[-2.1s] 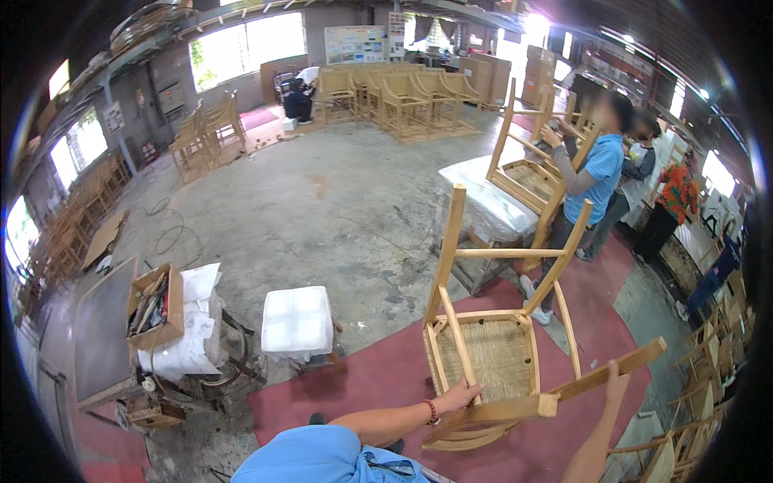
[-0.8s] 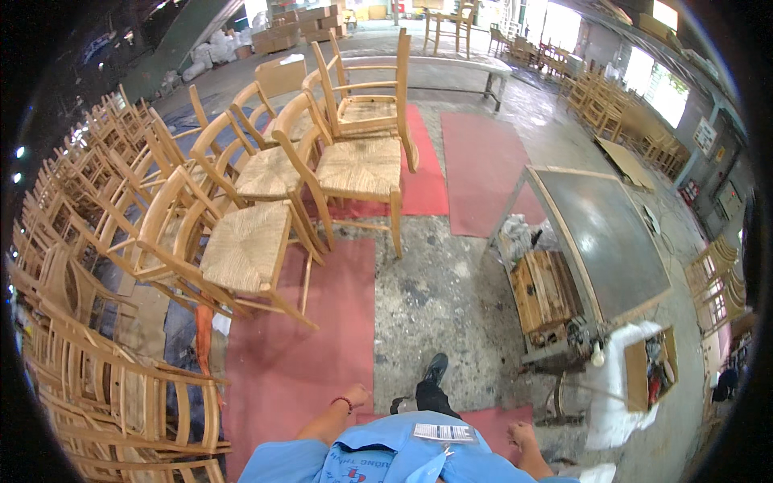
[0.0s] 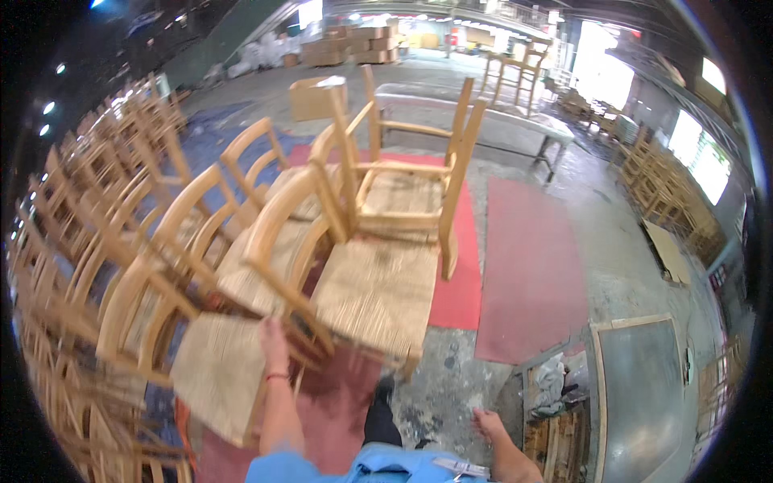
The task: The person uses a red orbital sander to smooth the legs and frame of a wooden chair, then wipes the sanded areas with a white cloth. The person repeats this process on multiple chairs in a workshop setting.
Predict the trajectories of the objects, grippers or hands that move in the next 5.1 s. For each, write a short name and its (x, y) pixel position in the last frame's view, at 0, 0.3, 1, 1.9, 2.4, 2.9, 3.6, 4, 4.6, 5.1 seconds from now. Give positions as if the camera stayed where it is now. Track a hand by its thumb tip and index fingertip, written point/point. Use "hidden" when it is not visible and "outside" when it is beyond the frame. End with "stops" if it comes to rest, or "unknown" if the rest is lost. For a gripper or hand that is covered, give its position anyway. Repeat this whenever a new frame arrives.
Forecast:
wooden chair with woven seat: (368, 296) (370, 281) (382, 318) (614, 280) (680, 391) (699, 405) (715, 353) (716, 359) (718, 366) (719, 367)
left hand: (277, 321)/(275, 318) (240, 279)/(239, 273) (253, 268)/(254, 273) unknown
right hand: (474, 410)/(473, 416) (443, 336)/(442, 348) (452, 329)/(440, 337) (618, 481)/(620, 453) (620, 482)/(628, 460) (643, 465)/(654, 442) (708, 403)/(711, 394) unknown

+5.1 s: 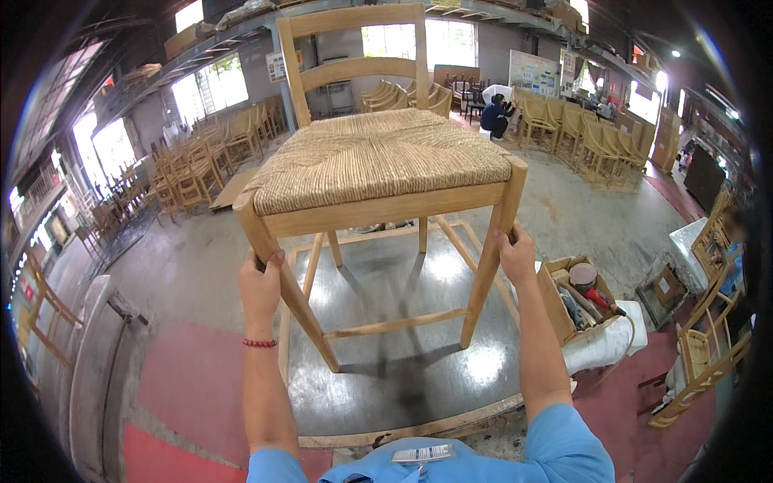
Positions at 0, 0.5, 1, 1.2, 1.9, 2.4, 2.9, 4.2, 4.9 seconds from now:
wooden chair with woven seat: (379, 184) (377, 176) (379, 180) (381, 183) (359, 198) (377, 209) (388, 191) (384, 166) (380, 223)
left hand: (278, 251)/(272, 248) (280, 250)/(272, 248) (279, 254)/(272, 249) (274, 252)/(268, 252) (250, 255)/(233, 245) (288, 269)/(282, 271) (294, 215)/(290, 219) (293, 198)/(290, 202) (213, 266)/(227, 251)
right hand: (497, 230)/(497, 223) (496, 235)/(499, 225) (499, 323)/(503, 318) (492, 394)/(489, 391) (545, 420)/(539, 422) (492, 330)/(505, 316) (443, 323)/(446, 329) (438, 290)/(441, 296) (512, 405)/(525, 399)

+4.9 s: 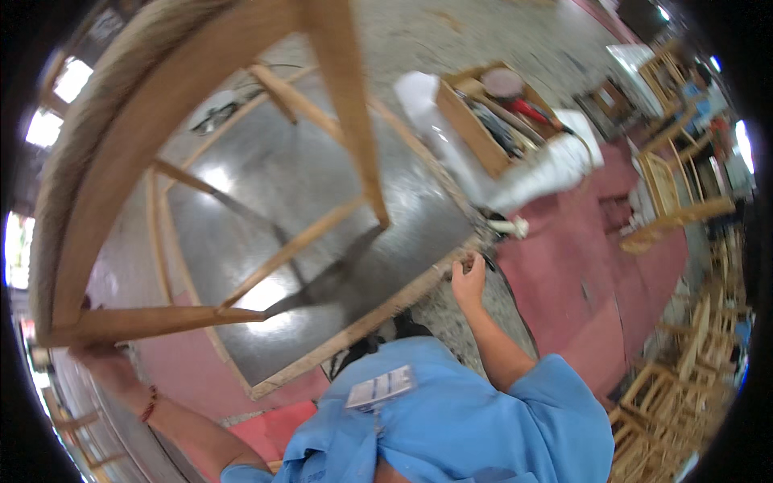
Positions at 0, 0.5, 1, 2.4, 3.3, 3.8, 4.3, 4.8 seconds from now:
wooden chair with woven seat: (181, 133) (172, 125) (166, 95) (361, 220) (624, 227) (600, 143) (587, 112) (573, 123)
left hand: (68, 343)/(72, 306) (70, 323)/(78, 303) (59, 276)/(76, 261) (403, 460)/(377, 439) unknown
right hand: (454, 262)/(469, 250) (458, 266)/(469, 262) (280, 37)/(283, 27) unknown

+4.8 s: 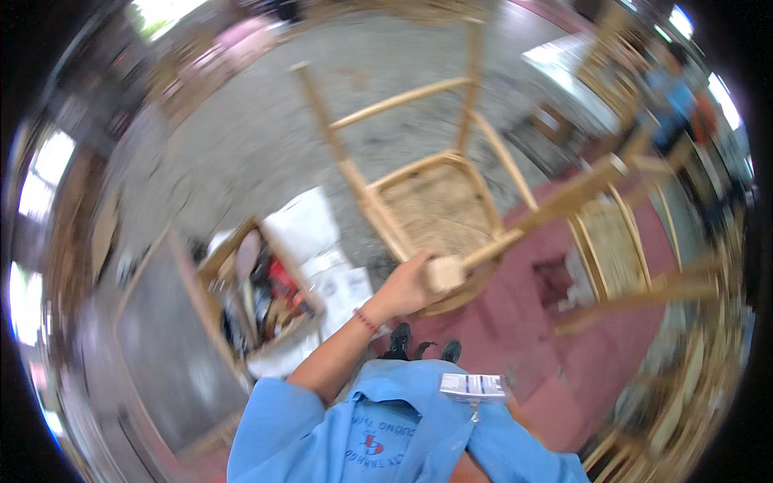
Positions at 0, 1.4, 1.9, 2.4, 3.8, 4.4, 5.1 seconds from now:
red orbital sander: (278, 278) (278, 278) (271, 268) (286, 317) (657, 290) (598, 256) (599, 298)
left hand: (444, 294)/(440, 262) (260, 347)/(259, 342) (292, 269)/(300, 275) (305, 360)/(320, 333) outside outside outside
right hand: (491, 386)/(490, 387) (492, 323)/(491, 320) (503, 380)/(503, 383) (488, 378)/(488, 361) (688, 289)/(675, 253) (626, 247)/(600, 225) (616, 287)/(602, 257)

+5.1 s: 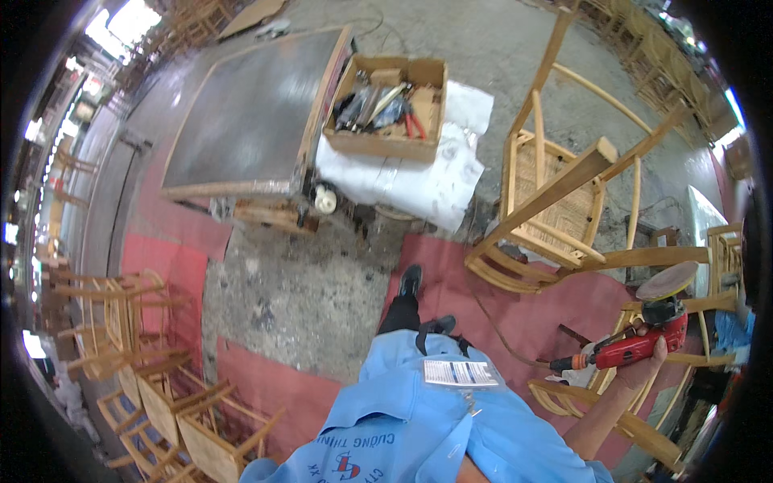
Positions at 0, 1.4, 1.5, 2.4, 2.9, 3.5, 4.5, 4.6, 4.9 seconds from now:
wooden chair with woven seat: (553, 205) (553, 205) (553, 205) (553, 205) (558, 178) (550, 188) (546, 198) stops
red orbital sander: (640, 342) (608, 345) (608, 345) (644, 336) (657, 230) (664, 189) (649, 168) (646, 163) (646, 128)
left hand: (304, 416)/(306, 424) (326, 350)/(326, 359) (326, 347)/(326, 356) (344, 320)/(334, 322) (596, 198)/(596, 160) (597, 203)/(596, 172) (600, 214)/(597, 186) (600, 212)/(596, 184) (603, 208)/(599, 179)
right hand: (661, 340)/(662, 314) (620, 343)/(620, 327) (620, 344)/(620, 326) (647, 341)/(647, 317) (645, 281)/(675, 228) (661, 238)/(685, 176) (676, 190)/(676, 153) (671, 185)/(667, 151) (665, 131)/(666, 114)

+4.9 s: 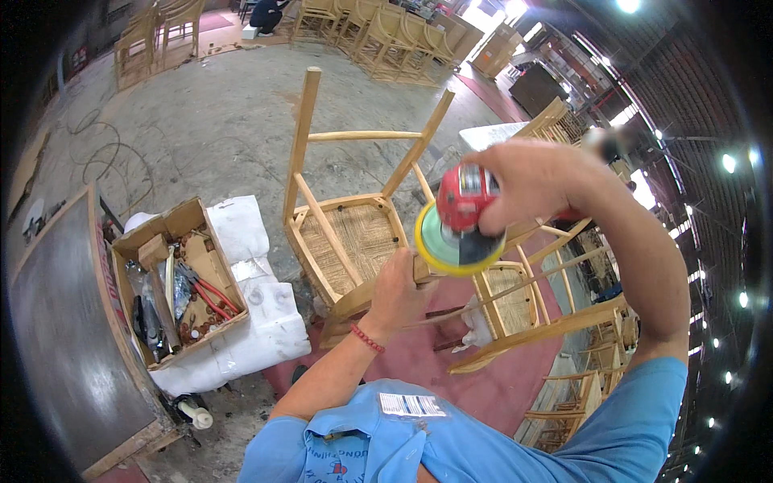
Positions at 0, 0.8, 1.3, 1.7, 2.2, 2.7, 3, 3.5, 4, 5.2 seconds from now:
wooden chair with woven seat: (350, 248) (352, 240) (349, 245) (369, 252) (370, 252) (368, 247) (370, 247) (370, 246) (366, 246) (372, 238)
red orbital sander: (466, 211) (483, 262) (490, 219) (512, 209) (594, 228) (570, 211) (562, 222) (562, 220) (525, 118) (480, 83)
left hand: (436, 278)/(421, 259) (421, 274)/(408, 254) (416, 266)/(398, 252) (418, 267)/(403, 252) (412, 254)/(409, 254) (412, 265)/(407, 262) (418, 263)/(410, 262) (424, 271)/(414, 266) (427, 267)/(414, 274) (439, 266)/(421, 274)
right hand: (500, 226)/(482, 180) (499, 284)/(488, 237) (504, 243)/(487, 198) (527, 231)/(522, 188) (598, 235)/(591, 216) (572, 216)/(569, 200) (569, 230)/(564, 214) (568, 224)/(566, 210) (527, 121)/(525, 114) (479, 82)/(481, 81)

